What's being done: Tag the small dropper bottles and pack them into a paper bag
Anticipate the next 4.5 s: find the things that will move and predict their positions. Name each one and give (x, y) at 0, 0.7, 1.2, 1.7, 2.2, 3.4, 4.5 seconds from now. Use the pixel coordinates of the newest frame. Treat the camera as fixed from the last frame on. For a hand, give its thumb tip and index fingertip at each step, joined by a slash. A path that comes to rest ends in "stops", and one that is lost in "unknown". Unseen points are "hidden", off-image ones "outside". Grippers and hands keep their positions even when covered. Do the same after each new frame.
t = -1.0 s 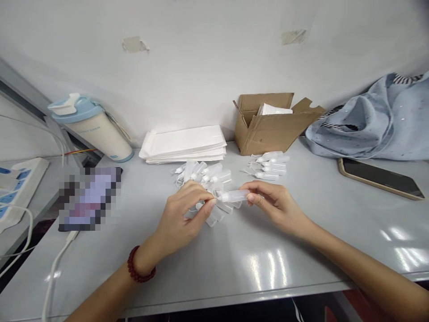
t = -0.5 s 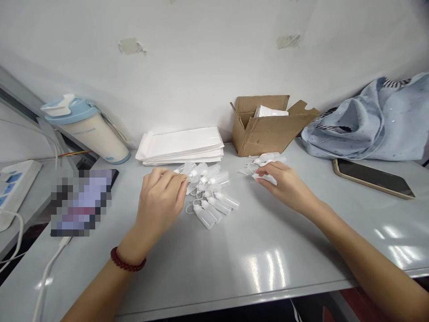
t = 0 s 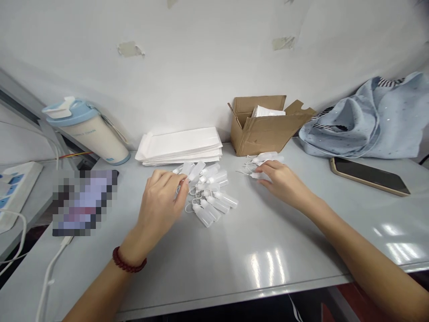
small translucent dropper bottle: (263, 176) (250, 195) (244, 206) (243, 210) (242, 210) (244, 214) (239, 197)
left hand: (187, 182)/(190, 182) (212, 197)/(216, 193) (216, 201)/(219, 208) (220, 208)/(224, 216) (221, 209)/(224, 218) (224, 216)/(225, 226) (218, 205)/(223, 210)
right hand: (260, 178)/(254, 175) (245, 195)/(240, 193) (239, 209)/(232, 207) (239, 213)/(230, 211) (239, 213)/(230, 211) (237, 218)/(229, 216) (246, 196)/(236, 197)

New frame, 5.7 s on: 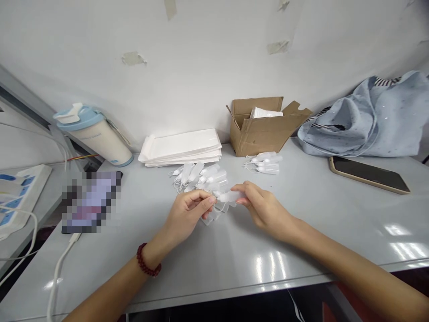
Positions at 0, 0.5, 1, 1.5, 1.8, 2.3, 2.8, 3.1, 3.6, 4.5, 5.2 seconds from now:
small translucent dropper bottle: (229, 197) (226, 201) (228, 197) (217, 183) (201, 168) (195, 172) (196, 171) hidden hidden hidden hidden
small translucent dropper bottle: (269, 170) (269, 170) (269, 170) (269, 170) (267, 170) (268, 169) (267, 178) (253, 190) (245, 203) (241, 206) (241, 212)
left hand: (216, 198)/(214, 209) (211, 194)/(209, 208) (211, 193)/(209, 210) (200, 183)/(203, 194) (194, 177)/(196, 183) (190, 178)/(190, 175) (195, 184)/(197, 181) (211, 202)/(214, 190) (220, 210)/(223, 215) (224, 208)/(223, 223) (224, 212)/(226, 225)
right hand: (240, 199)/(231, 194) (233, 208)/(228, 200) (236, 204)/(230, 196) (249, 184)/(242, 180) (264, 172)/(258, 168) (270, 172)/(265, 169) (264, 178)/(260, 177) (248, 190)/(241, 192) (242, 196)/(235, 205) (238, 200)/(235, 211) (238, 205)/(231, 212)

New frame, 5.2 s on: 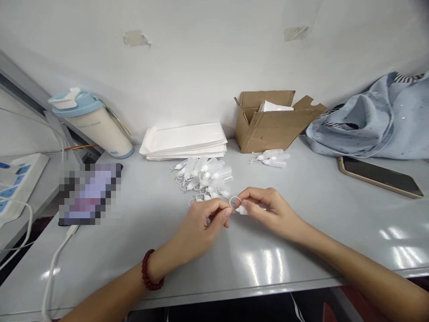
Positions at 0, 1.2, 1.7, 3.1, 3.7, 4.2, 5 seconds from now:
small translucent dropper bottle: (249, 210) (242, 191) (241, 196) (208, 211) (205, 202) (213, 206) hidden
small translucent dropper bottle: (275, 163) (275, 163) (275, 163) hidden (274, 163) (274, 167) (270, 185)
left hand: (229, 210)/(230, 223) (222, 196)/(221, 211) (221, 201)/(222, 214) (201, 187)/(199, 198) (194, 188)/(188, 202) (200, 186)/(194, 198) (214, 195)/(215, 190)
right hand: (244, 203)/(236, 209) (246, 188)/(238, 190) (245, 193)/(234, 195) (266, 164)/(263, 159) (268, 164)/(262, 156) (269, 168)/(269, 163) (262, 177)/(266, 194)

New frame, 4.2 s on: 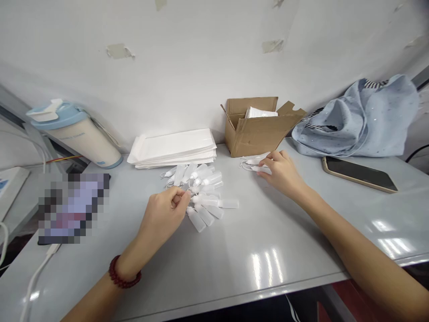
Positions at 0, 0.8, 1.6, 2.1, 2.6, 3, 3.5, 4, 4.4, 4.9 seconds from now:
small translucent dropper bottle: (263, 170) (257, 189) (245, 204) (242, 217) (240, 217) (240, 215) (238, 216) (237, 212) (231, 207) (226, 205)
small translucent dropper bottle: hidden (247, 174) (240, 180) stops
left hand: (189, 193)/(183, 206) (203, 202)/(205, 196) (215, 216)/(220, 230) (219, 220)/(224, 236) (218, 220)/(223, 237) (218, 220)/(214, 239) (218, 221)/(213, 242) (212, 213)/(218, 220) (210, 207)/(212, 214) (209, 207)/(209, 218)
right hand: (259, 171)/(258, 166) (248, 181)/(253, 198) (239, 198)/(244, 214) (237, 211)/(236, 225) (236, 214)/(237, 225) (234, 213)/(236, 223) (229, 216)/(231, 225) (227, 211)/(228, 218) (227, 208)/(224, 208) (228, 206)/(219, 203)

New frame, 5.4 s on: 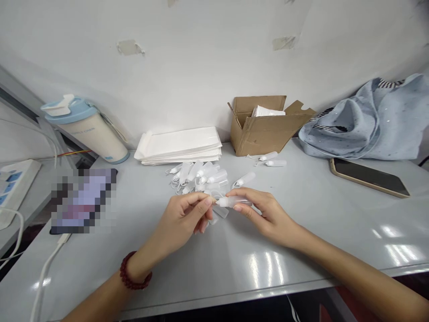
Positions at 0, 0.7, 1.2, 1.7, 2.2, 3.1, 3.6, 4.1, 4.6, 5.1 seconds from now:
small translucent dropper bottle: (233, 201) (218, 190) (211, 188) hidden hidden hidden hidden hidden hidden hidden
small translucent dropper bottle: (246, 179) (246, 179) (249, 176) (244, 183) (238, 192) (236, 198) (236, 199) (236, 203) (232, 207) (233, 205)
left hand: (212, 199)/(211, 217) (202, 190)/(201, 198) (194, 187)/(195, 187) (211, 198)/(213, 187) (216, 200)/(215, 216) (213, 194)/(216, 211) (213, 194)/(215, 211) (216, 200)/(216, 216) (217, 204)/(215, 224) (210, 195)/(219, 213)
right hand: (236, 205)/(226, 198) (248, 183)/(240, 177) (252, 179)/(244, 175) (247, 189)/(238, 179) (245, 197)/(233, 189) (244, 203)/(230, 195) (244, 204)/(230, 197) (243, 208)/(231, 204) (245, 212)/(229, 207) (241, 211)/(229, 206)

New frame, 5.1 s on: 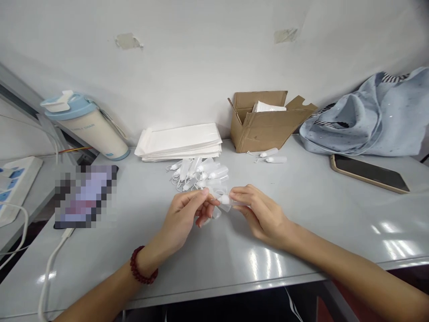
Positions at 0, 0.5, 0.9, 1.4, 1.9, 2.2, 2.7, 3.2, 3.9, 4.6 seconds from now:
small translucent dropper bottle: (233, 200) (231, 202) (232, 203) (221, 190) (216, 190) (217, 190) (217, 190) hidden hidden hidden
small translucent dropper bottle: (276, 159) (276, 159) (276, 159) (276, 159) (276, 159) (276, 163) (255, 183) (247, 193) (245, 202) (246, 202)
left hand: (210, 191)/(219, 208) (217, 200)/(215, 219) (217, 201)/(216, 218) (203, 184)/(200, 204) (197, 181)/(191, 202) (195, 181)/(190, 202) (211, 196)/(208, 213) (218, 202)/(221, 206) (221, 203)/(219, 216) (222, 204)/(219, 218)
right hand: (241, 206)/(229, 201) (241, 209)/(228, 203) (242, 208)/(228, 203) (249, 181)/(242, 174) (277, 163)/(270, 158) (277, 165)/(269, 161) (250, 183)/(242, 179) (246, 198)/(233, 190) (244, 207)/(231, 198) (243, 209)/(232, 198)

